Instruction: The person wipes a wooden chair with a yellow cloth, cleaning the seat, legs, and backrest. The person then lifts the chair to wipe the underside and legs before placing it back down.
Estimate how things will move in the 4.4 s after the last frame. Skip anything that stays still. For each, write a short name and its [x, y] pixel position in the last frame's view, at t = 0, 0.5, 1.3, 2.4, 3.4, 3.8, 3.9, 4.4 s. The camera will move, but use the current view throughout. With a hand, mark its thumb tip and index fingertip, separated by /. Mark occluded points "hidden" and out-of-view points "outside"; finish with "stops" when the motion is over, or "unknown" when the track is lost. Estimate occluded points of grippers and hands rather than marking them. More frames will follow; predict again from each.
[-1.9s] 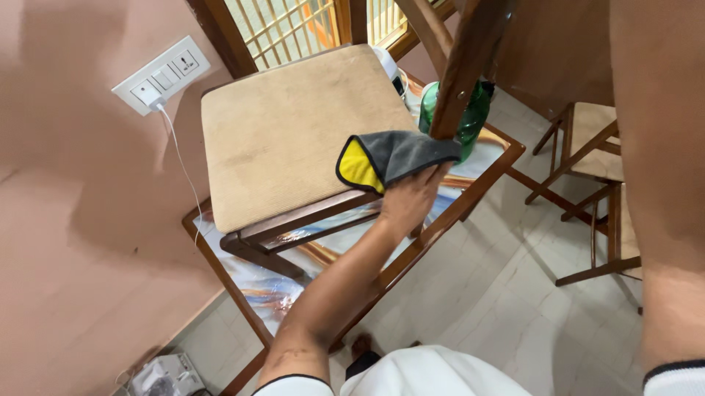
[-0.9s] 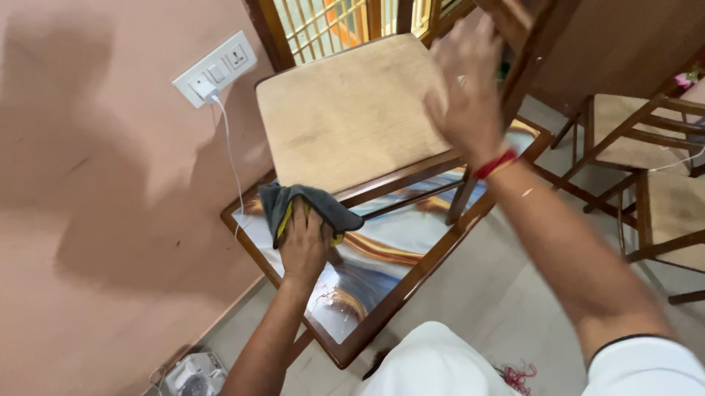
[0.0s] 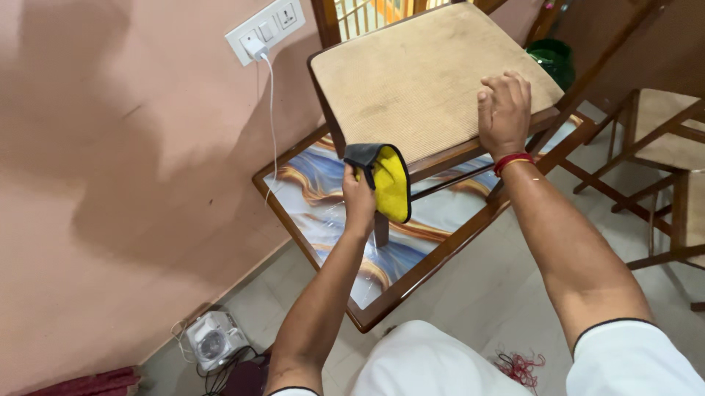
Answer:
yellow and grey cloth: [384, 178] [391, 185] [344, 92] [332, 115] [354, 150] [341, 106] [345, 98] [378, 175]
left hand: [368, 163]/[366, 151] [381, 168]/[365, 153] [359, 71]/[346, 58] [345, 108]/[335, 101] [362, 145]/[359, 142] [357, 107]/[352, 94] [357, 101]/[357, 96] [390, 181]/[389, 159]
right hand: [482, 90]/[486, 82] [444, 97]/[453, 88] [388, 126]/[401, 108] [341, 115]/[351, 87] [341, 110]/[351, 80] [339, 111]/[349, 82] [336, 102]/[351, 78] [372, 57]/[376, 50]

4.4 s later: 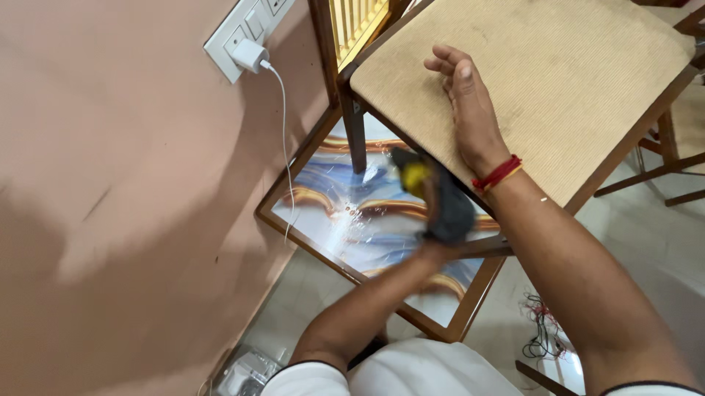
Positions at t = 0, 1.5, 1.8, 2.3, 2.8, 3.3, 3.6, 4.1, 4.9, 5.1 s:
yellow and grey cloth: [435, 198] [476, 235] [472, 241] [443, 249] [482, 239] [487, 169] [508, 181] [538, 144] [565, 108] [566, 106]
left hand: [452, 201]/[444, 176] [499, 238]/[490, 220] [492, 235]/[476, 219] [460, 239]/[446, 224] [514, 238]/[464, 201] [564, 182]/[568, 123] [521, 144]/[529, 88] [587, 96]/[587, 56] [555, 76]/[533, 49] [553, 76]/[530, 49]
right hand: [464, 69]/[435, 51] [489, 114]/[490, 110] [490, 114]/[492, 109] [497, 112]/[499, 107] [505, 115]/[507, 111] [604, 227]/[587, 228] [512, 217]/[526, 194] [604, 96]/[627, 74] [620, 67]/[664, 51] [636, 84]/[650, 65]

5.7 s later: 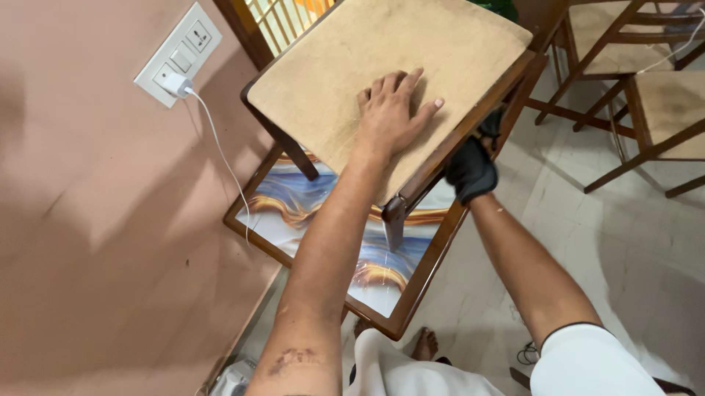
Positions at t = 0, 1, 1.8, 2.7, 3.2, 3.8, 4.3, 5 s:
yellow and grey cloth: [473, 165] [419, 245] [409, 248] [447, 190] [462, 163] [529, 87] [517, 88] [516, 96]
left hand: [440, 103]/[418, 68] [436, 103]/[421, 79] [435, 111]/[424, 80] [433, 126]/[406, 88] [433, 121]/[404, 90] [369, 177]/[368, 156] [369, 171]/[371, 156] [334, 180]/[294, 162]
right hand: [458, 132]/[444, 126] [395, 211]/[394, 210] [395, 216]/[397, 207] [420, 180]/[420, 154] [446, 162]/[444, 139] [526, 51]/[506, 46] [524, 49]/[497, 37] [524, 47]/[511, 33]

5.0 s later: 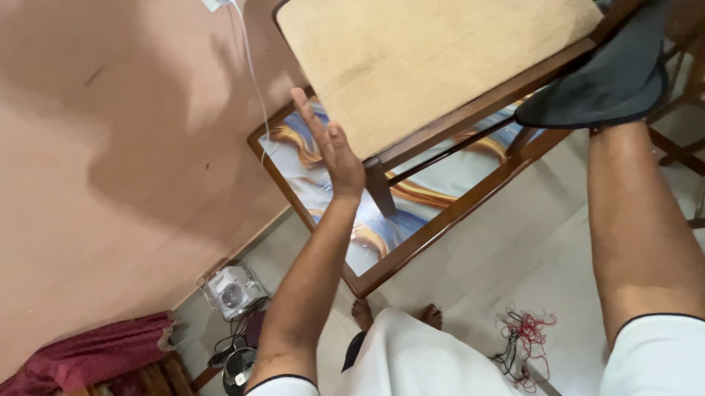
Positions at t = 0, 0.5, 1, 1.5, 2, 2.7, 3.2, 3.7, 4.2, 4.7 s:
yellow and grey cloth: [608, 82] [475, 158] [446, 167] [516, 122] [487, 145] [602, 41] [491, 149] [536, 124] [480, 148] [533, 117]
left hand: [335, 122]/[303, 90] [457, 102]/[454, 51] [463, 131]/[472, 56] [470, 126]/[471, 57] [509, 105]/[514, 37] stops
right hand: [650, 16]/outside [473, 125]/[493, 104] [435, 164]/[427, 142] [506, 124]/[522, 91] [493, 145]/[499, 115] [614, 36]/[619, 23] [475, 134]/[475, 116] [521, 134]/[555, 109] [468, 146]/[480, 121] [521, 108]/[544, 99]

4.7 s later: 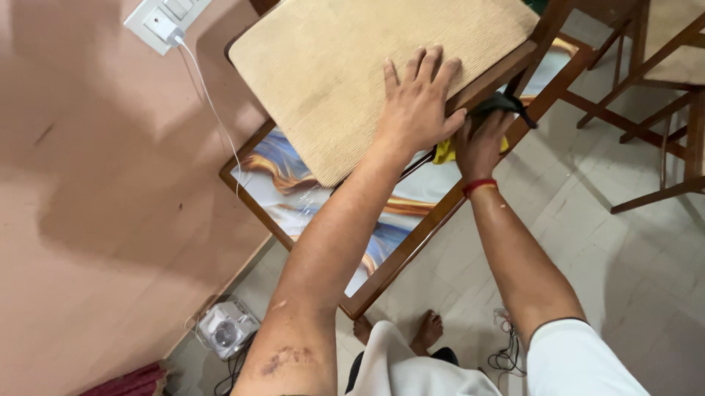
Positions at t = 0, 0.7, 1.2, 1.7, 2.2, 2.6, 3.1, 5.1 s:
yellow and grey cloth: [485, 121] [428, 177] [418, 172] [403, 166] [395, 189] [509, 74] [523, 5] outside
left hand: [460, 114]/[453, 58] [458, 117]/[452, 62] [474, 109]/[468, 59] [442, 52]/[451, 26] [438, 47]/[450, 29] [423, 58]/[435, 36] [422, 60]/[433, 33] outside
right hand: [472, 114]/[491, 104] [457, 134]/[447, 131] [388, 195]/[384, 184] [361, 199]/[376, 177] [386, 195]/[401, 164] [498, 63]/[528, 43] outside outside

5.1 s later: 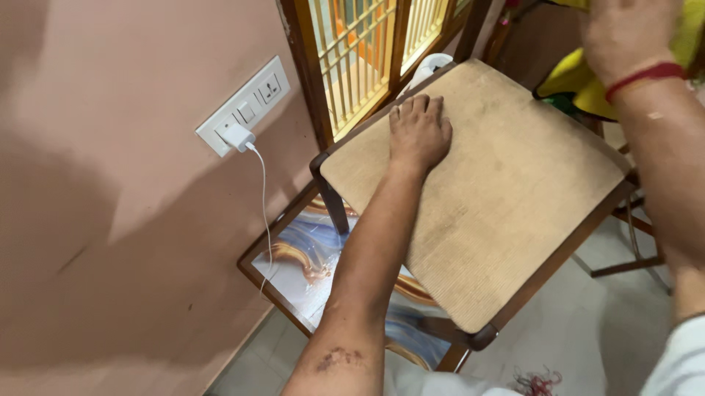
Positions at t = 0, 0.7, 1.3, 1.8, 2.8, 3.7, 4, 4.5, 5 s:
yellow and grey cloth: [589, 72] [686, 67] [511, 93] [444, 75] [419, 74] [312, 152] [310, 186] [506, 197] [513, 150]
wooden chair with beige seat: [479, 187] [479, 187] [479, 187] [479, 187] [479, 187] [479, 187] [479, 187] [456, 189] [451, 171]
left hand: [446, 119]/[436, 97] [446, 125]/[433, 98] [442, 121]/[428, 92] [436, 127]/[424, 112] [369, 139]/[366, 126] [252, 159]/[272, 143] [286, 151]/[308, 143] [324, 152]/[315, 152] [327, 199]/[320, 202]
right hand: [595, 10]/[602, 4] [698, 33]/[693, 9] [477, 84]/[466, 78] [389, 104]/[385, 99] [398, 89]/[399, 90] [303, 181]/[301, 172] [317, 221]/[314, 214] [567, 217]/[568, 205] [575, 141]/[568, 135]

